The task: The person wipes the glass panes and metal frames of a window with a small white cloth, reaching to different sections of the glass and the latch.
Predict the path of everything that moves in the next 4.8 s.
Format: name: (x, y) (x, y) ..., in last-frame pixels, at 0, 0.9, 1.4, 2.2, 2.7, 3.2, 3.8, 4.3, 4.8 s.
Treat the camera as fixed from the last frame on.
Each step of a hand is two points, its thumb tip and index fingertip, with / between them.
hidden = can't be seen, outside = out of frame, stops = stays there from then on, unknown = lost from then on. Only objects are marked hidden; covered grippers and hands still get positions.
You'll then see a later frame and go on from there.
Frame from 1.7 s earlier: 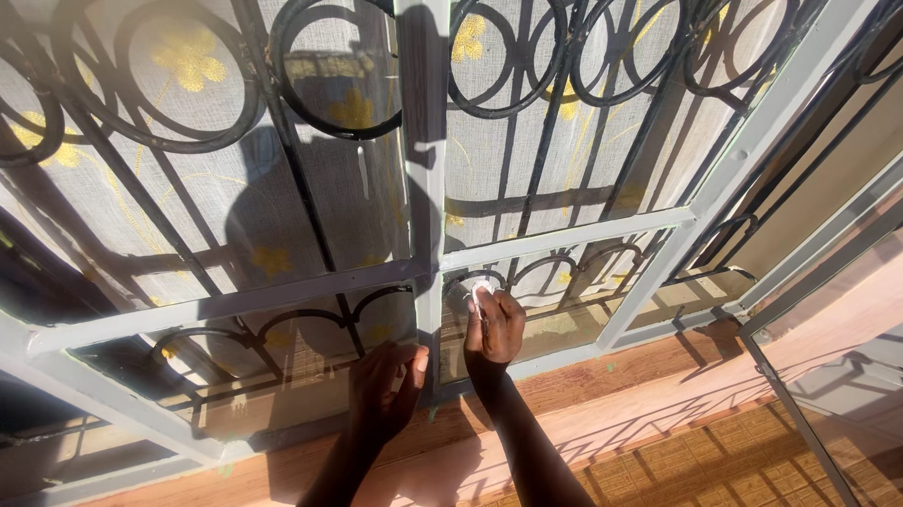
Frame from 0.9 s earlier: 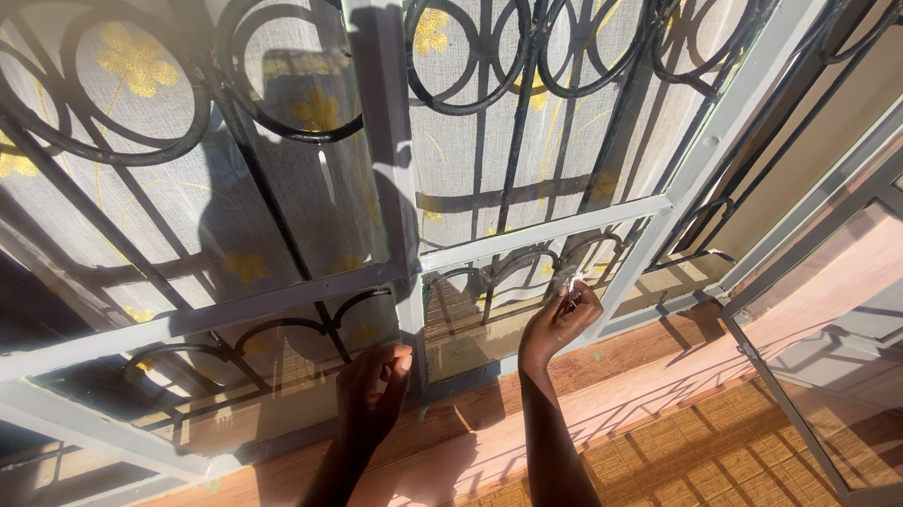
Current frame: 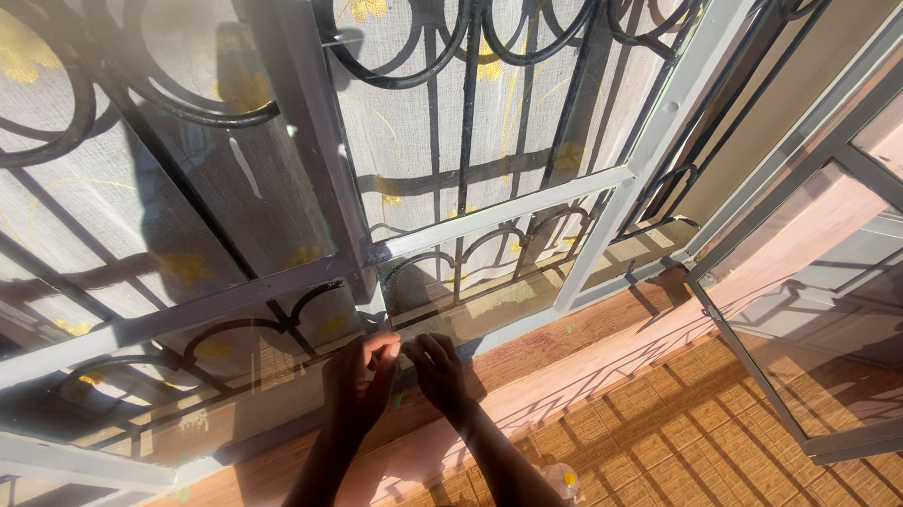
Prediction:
small white cloth: (444, 301) (438, 287) (447, 293) (476, 316) (476, 333) (562, 287) (504, 325) (511, 329) (474, 338)
left hand: (394, 349)/(391, 339) (381, 344)/(382, 334) (392, 339)/(391, 332) (415, 363)/(410, 361) (421, 382)/(414, 365) (421, 367)/(414, 358) (420, 368)/(413, 362) (418, 372)/(412, 366) (403, 367)/(398, 363)
right hand: (431, 338)/(430, 333) (436, 296)/(436, 293) (444, 303)/(446, 301) (475, 321)/(475, 317) (475, 321)/(475, 318) (555, 290)/(557, 286) (506, 328)/(508, 325) (508, 332)/(508, 329) (465, 347)/(461, 342)

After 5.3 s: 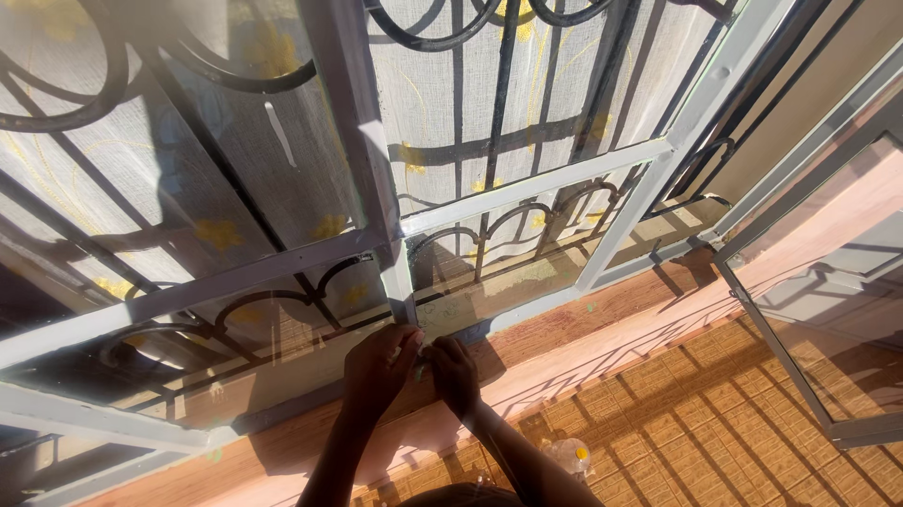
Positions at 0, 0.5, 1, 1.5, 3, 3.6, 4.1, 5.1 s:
small white cloth: (507, 306) (518, 291) (530, 261) (512, 207) outside outside hidden outside
left hand: (419, 337)/(416, 332) (419, 337)/(416, 333) (427, 331)/(424, 325) (451, 303)/(449, 290) (479, 139)/(450, 99) (484, 145)/(459, 107) (474, 145)/(448, 110) (469, 149)/(440, 118)
right hand: (433, 358)/(428, 350) (512, 297)/(517, 290) (526, 273)/(526, 261) (506, 213)/(511, 203) outside outside outside outside

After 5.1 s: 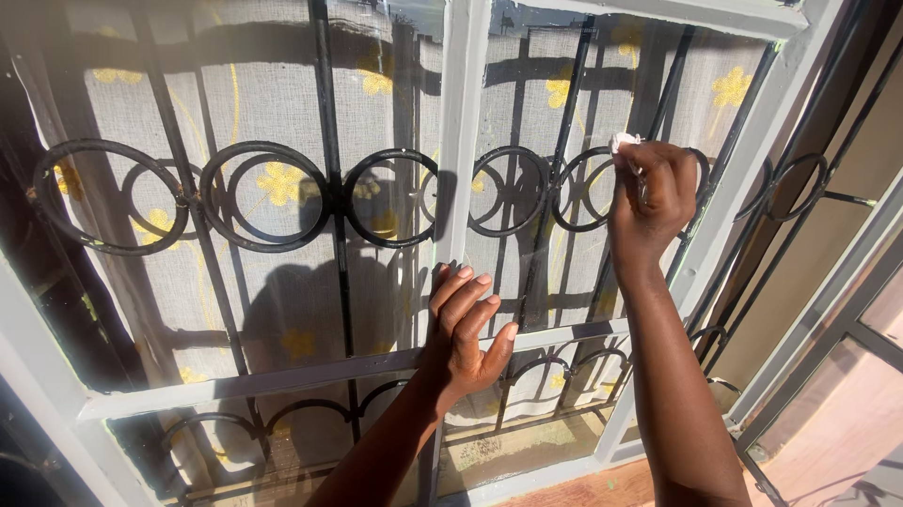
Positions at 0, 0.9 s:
small white cloth: (624, 144) (835, 2)
left hand: (513, 322)/(499, 303) (501, 294)/(488, 264)
right hand: (614, 165)/(610, 157) (811, 27)/(813, 24)

